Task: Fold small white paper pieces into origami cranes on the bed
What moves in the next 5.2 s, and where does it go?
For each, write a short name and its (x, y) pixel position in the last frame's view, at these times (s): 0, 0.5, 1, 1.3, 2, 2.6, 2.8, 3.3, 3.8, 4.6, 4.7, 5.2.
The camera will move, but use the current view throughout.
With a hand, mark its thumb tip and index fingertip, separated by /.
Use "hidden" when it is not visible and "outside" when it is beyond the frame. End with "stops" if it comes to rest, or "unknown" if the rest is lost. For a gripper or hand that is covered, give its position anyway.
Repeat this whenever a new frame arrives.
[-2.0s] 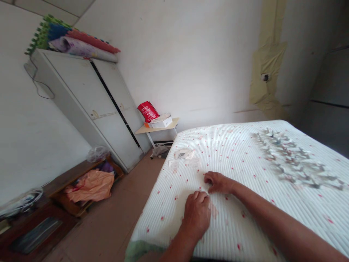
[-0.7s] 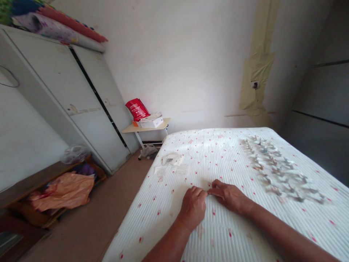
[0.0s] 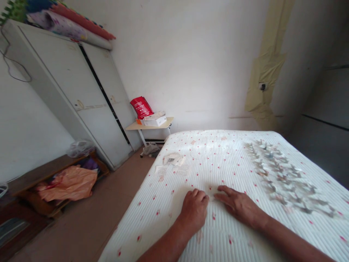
left hand: (206, 206)/(210, 201) (205, 205)/(209, 204) (203, 205)/(210, 202) (202, 202)/(209, 199) (205, 195)/(209, 196) (210, 202)/(210, 203) (210, 203)/(212, 202) (211, 203)/(212, 202) (210, 203)/(212, 201) (210, 204)/(212, 203) (210, 204)/(212, 203) (208, 198)/(212, 192)
right hand: (225, 202)/(215, 199) (218, 205)/(214, 208) (221, 194)/(218, 196) (215, 196)/(216, 200) (219, 193)/(217, 198) (223, 194)/(220, 198) (220, 192)/(217, 192) (222, 193)/(218, 194) (217, 189)/(216, 191) (219, 193)/(215, 194) (220, 193)/(217, 194) (223, 195)/(216, 194)

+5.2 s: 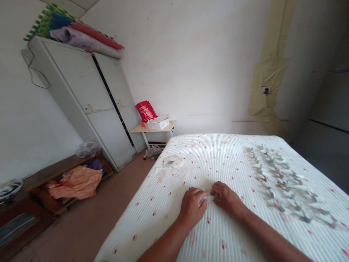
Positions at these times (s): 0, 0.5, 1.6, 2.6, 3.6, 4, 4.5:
small folded white paper: (208, 197) (211, 192) (211, 186) (212, 187) (212, 189) (212, 191) (211, 192)
left hand: (205, 201)/(209, 195) (205, 196)/(207, 196) (212, 190)/(209, 191) stops
right hand: (220, 199)/(213, 198) (220, 197)/(213, 190) (214, 185)/(217, 187) (213, 189)/(215, 189) (213, 190)/(215, 190) (214, 190)/(216, 192) (214, 190)/(214, 194)

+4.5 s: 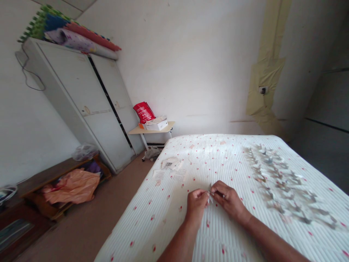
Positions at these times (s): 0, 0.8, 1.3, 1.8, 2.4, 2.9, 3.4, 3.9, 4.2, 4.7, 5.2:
small folded white paper: (210, 194) (209, 193) (209, 194) (210, 193) (210, 193) (210, 193) (210, 194) (210, 200) (210, 204) (211, 201) (211, 199)
left hand: (209, 193)/(210, 199) (208, 192)/(208, 198) (208, 193)/(208, 197) (209, 194)/(210, 196) (209, 193)/(210, 199) (207, 195)/(209, 200) (206, 196)/(211, 197) (204, 199)/(206, 204) (206, 205)/(207, 210) (206, 203)/(209, 208) (206, 201)/(207, 205)
right hand: (213, 193)/(213, 196) (214, 196)/(209, 199) (215, 195)/(210, 198) (212, 191)/(213, 196) (211, 192)/(214, 197) (211, 192)/(215, 197) (213, 195)/(213, 197) (211, 199)/(213, 204) (213, 203)/(214, 208) (214, 200)/(215, 208) (215, 198)/(215, 202)

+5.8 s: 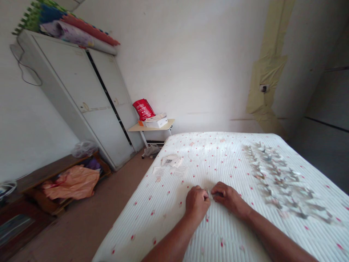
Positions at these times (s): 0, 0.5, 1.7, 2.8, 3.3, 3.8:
left hand: (204, 197)/(207, 202) (204, 198)/(207, 202) (208, 209)/(212, 203) (206, 207)/(211, 205) (204, 199)/(211, 196) (203, 201)/(210, 195)

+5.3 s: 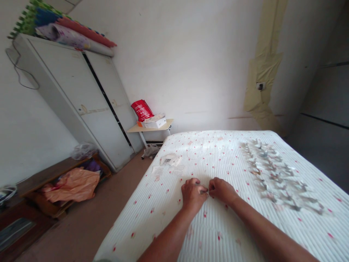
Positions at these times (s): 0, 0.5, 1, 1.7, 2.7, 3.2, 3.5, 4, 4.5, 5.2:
right hand: (214, 193)/(211, 192) (214, 194)/(212, 192) (218, 196)/(213, 191) (219, 197)/(216, 197) (213, 194)/(210, 197) (214, 192)/(211, 193) (214, 195)/(212, 199) (216, 195)/(214, 196) (221, 195)/(219, 194) (217, 195)/(214, 193)

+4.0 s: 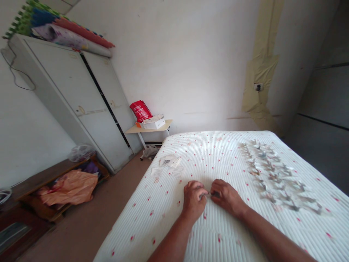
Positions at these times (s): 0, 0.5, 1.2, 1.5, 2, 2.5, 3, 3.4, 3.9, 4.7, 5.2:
left hand: (202, 196)/(208, 195) (204, 194)/(210, 189) (210, 197)/(211, 194) (208, 196)/(210, 193) (205, 195)/(208, 195) (205, 195)/(208, 196) (202, 196)/(206, 197) (204, 195)/(208, 197) (203, 197)/(206, 201) (205, 196)/(206, 197) (206, 196)/(209, 198)

